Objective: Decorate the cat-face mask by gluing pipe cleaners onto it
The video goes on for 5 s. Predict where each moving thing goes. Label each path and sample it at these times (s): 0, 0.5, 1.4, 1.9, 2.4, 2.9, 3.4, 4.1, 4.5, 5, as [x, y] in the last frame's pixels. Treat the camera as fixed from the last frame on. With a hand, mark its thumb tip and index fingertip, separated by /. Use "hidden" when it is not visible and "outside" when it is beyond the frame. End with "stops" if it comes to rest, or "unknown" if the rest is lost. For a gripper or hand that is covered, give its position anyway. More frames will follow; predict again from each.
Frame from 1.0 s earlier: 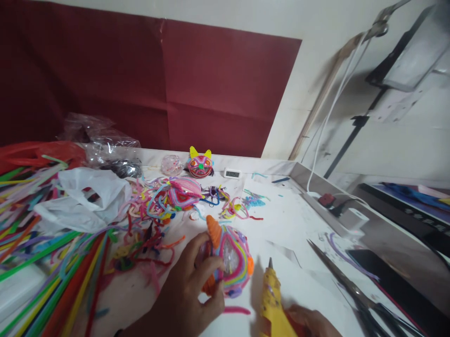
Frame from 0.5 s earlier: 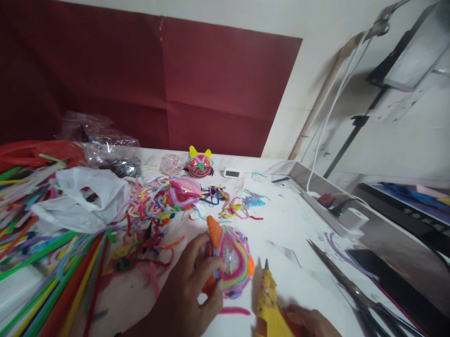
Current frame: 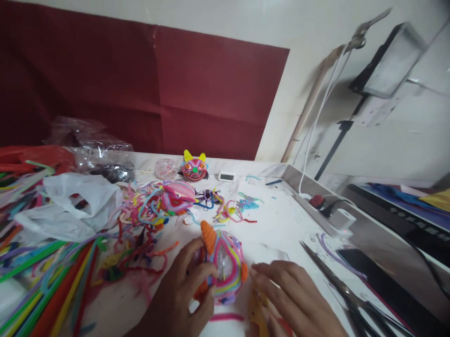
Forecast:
left hand: [200, 281]/[215, 275] [199, 283]/[216, 278] [198, 282]/[216, 278] [203, 271]/[216, 266] [215, 267]/[218, 262] [204, 269]/[212, 259] [202, 272]/[212, 262] [200, 271]/[213, 266] [202, 270]/[214, 265] [200, 273]/[217, 267]
right hand: [267, 300]/[251, 282] [243, 273]/[231, 263] [240, 267]/[236, 275] [244, 258]/[244, 267] [245, 253]/[249, 261] [245, 256]/[242, 265] unknown

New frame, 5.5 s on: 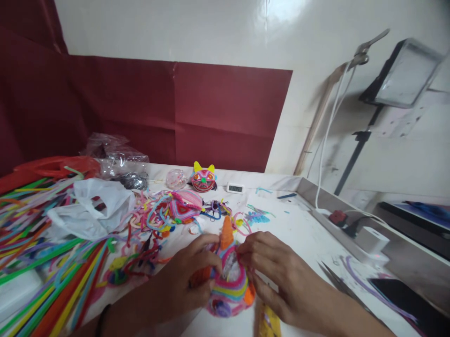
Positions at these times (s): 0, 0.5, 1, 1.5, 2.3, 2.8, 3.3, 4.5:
left hand: [203, 283]/[221, 277] [201, 282]/[219, 277] [202, 284]/[219, 278] [199, 283]/[220, 266] [200, 284]/[221, 264] [198, 280]/[227, 258] [200, 284]/[225, 262] [199, 283]/[224, 261]
right hand: [250, 272]/[242, 282] [250, 272]/[241, 280] [251, 273]/[240, 280] [252, 274]/[243, 282] [254, 275]/[243, 280] [255, 278]/[237, 271] [248, 273]/[227, 266] [255, 266]/[229, 255]

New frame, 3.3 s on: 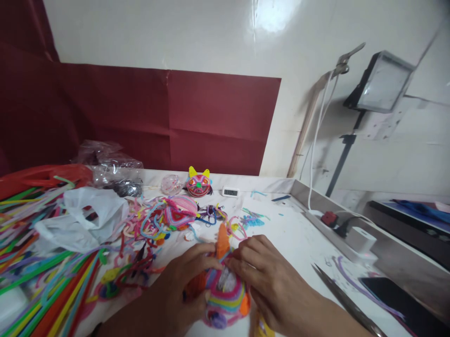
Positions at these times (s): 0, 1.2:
right hand: [242, 280]/[221, 274] [248, 273]/[223, 263]

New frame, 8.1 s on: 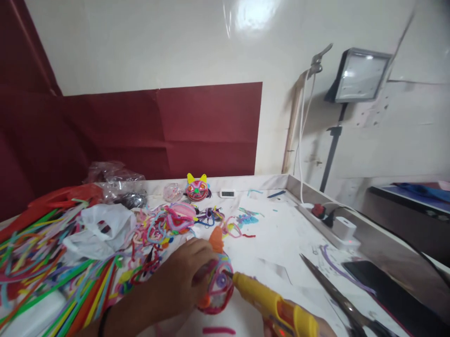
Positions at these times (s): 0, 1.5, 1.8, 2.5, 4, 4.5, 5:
rainbow cat-face mask with orange ears: [216, 279] [217, 281] [213, 279] [211, 279] [224, 256] [222, 257] [217, 262]
left hand: [212, 270]/[221, 271] [206, 285]/[218, 260] [202, 289]/[203, 248] [181, 288]/[176, 271] [208, 249]/[212, 240] [217, 259]/[213, 234] unknown

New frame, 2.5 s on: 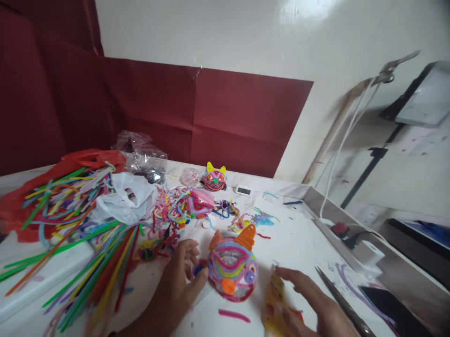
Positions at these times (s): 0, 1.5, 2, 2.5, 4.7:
rainbow cat-face mask with orange ears: [232, 266] [252, 248] [248, 248] [237, 251] [238, 255]
left hand: [202, 267]/[198, 250] [236, 237]/[238, 230] [244, 249]/[239, 224] unknown
right hand: [281, 304]/[274, 273] [266, 270]/[259, 246] [266, 269]/[256, 246] [263, 273]/[250, 244] unknown

